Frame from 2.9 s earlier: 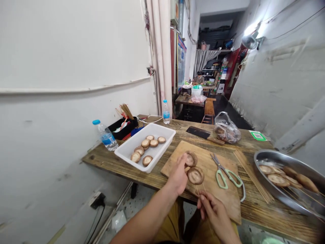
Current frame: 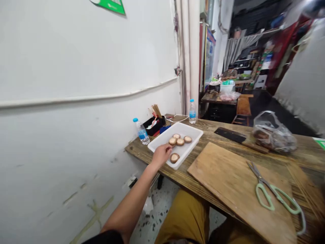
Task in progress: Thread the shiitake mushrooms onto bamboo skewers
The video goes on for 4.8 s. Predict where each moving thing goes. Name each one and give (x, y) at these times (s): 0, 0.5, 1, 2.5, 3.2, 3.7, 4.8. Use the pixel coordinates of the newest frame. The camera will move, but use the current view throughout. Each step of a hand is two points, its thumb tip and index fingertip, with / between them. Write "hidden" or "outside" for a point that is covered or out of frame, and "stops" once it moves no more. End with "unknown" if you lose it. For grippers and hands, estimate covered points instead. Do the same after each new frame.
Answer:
large shiitake mushroom: (175, 158) (174, 159) (189, 147) (227, 187) (207, 170) (208, 171) (213, 175)
bamboo skewer: hidden hidden hidden (241, 212) (238, 221) (228, 205) (233, 209)
left hand: (172, 150)/(174, 150) (177, 161)/(179, 156) (191, 146)/(190, 142) (222, 183)/(225, 175) (200, 160)/(212, 161) (201, 161)/(209, 162) (212, 168)/(216, 165)

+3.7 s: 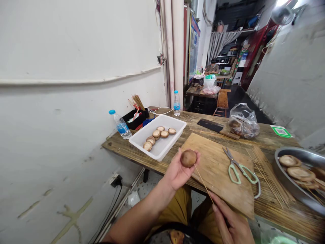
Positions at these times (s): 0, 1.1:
left hand: (183, 150)/(190, 149) (192, 155)/(195, 152)

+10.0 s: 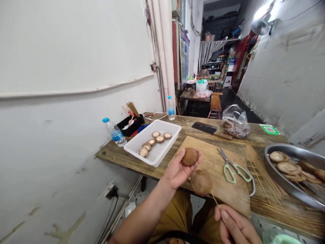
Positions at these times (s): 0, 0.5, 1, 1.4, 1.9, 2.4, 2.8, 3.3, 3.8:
large shiitake mushroom: hidden hidden hidden (205, 185) (213, 176) (202, 176) (207, 182) (206, 181) (209, 183)
bamboo skewer: hidden hidden hidden (216, 199) (223, 193) (209, 189) (212, 192) (211, 191) (216, 194)
left hand: (185, 149)/(192, 149) (183, 147)/(191, 148) (188, 150)/(192, 147) (189, 147)/(189, 146) (198, 153)/(197, 150) (204, 163)/(203, 165) (210, 169)/(209, 172) (209, 170)/(208, 172) (194, 157)/(189, 153)

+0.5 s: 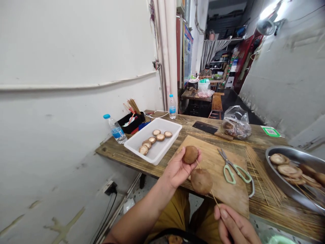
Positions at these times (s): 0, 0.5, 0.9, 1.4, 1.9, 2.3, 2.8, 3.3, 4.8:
large shiitake mushroom: hidden hidden (205, 185) (213, 177) (202, 176) (207, 182) (206, 181) (209, 183) (208, 191)
small shiitake mushroom: (190, 155) (193, 156) (189, 150) (195, 158) (194, 157) (194, 157) (194, 157) (194, 157) (197, 156)
bamboo skewer: hidden hidden (215, 199) (223, 193) (208, 189) (211, 192) (211, 191) (215, 194) (216, 204)
left hand: (184, 147)/(192, 147) (189, 149)/(193, 147) (189, 146)/(190, 145) (199, 153)/(198, 149) (205, 163)/(204, 165) (210, 169)/(210, 172) (210, 170)/(208, 172) (195, 156)/(189, 152) (194, 150)/(197, 150)

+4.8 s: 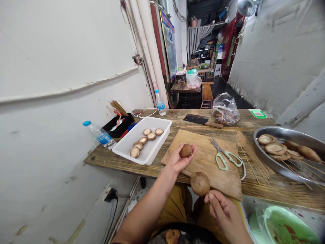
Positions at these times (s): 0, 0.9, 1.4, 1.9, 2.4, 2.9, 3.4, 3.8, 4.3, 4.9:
large shiitake mushroom: (200, 183) (199, 185) (199, 184) (200, 182) (198, 179) (199, 169) (199, 168) (194, 168) (189, 164) (183, 154)
small shiitake mushroom: (186, 150) (186, 151) (188, 151) (190, 153) (192, 155) (193, 152) (195, 151) (190, 153) (184, 150) (174, 145)
bamboo skewer: (208, 195) (207, 197) (207, 195) (207, 192) (205, 190) (206, 181) (209, 197) (203, 193) (198, 187) (195, 172)
bamboo skewer: hidden hidden hidden hidden hidden hidden hidden (245, 153) (235, 153) (199, 186)
left hand: (184, 144)/(187, 144) (185, 144)/(188, 143) (187, 144)/(189, 144) (190, 145)/(192, 146) (192, 148)/(194, 150) (186, 143)/(198, 147) (199, 159)/(201, 155) (192, 156)/(196, 155) (185, 150)/(192, 152) (177, 143)/(181, 144)
right hand: (209, 194)/(206, 204) (208, 195)/(205, 206) (207, 195)/(204, 205) (208, 193)/(205, 203) (206, 189)/(205, 200) (206, 180)/(205, 188) (209, 175)/(208, 184) (243, 159)/(247, 158) (238, 167)/(238, 167) (211, 211)/(203, 194)

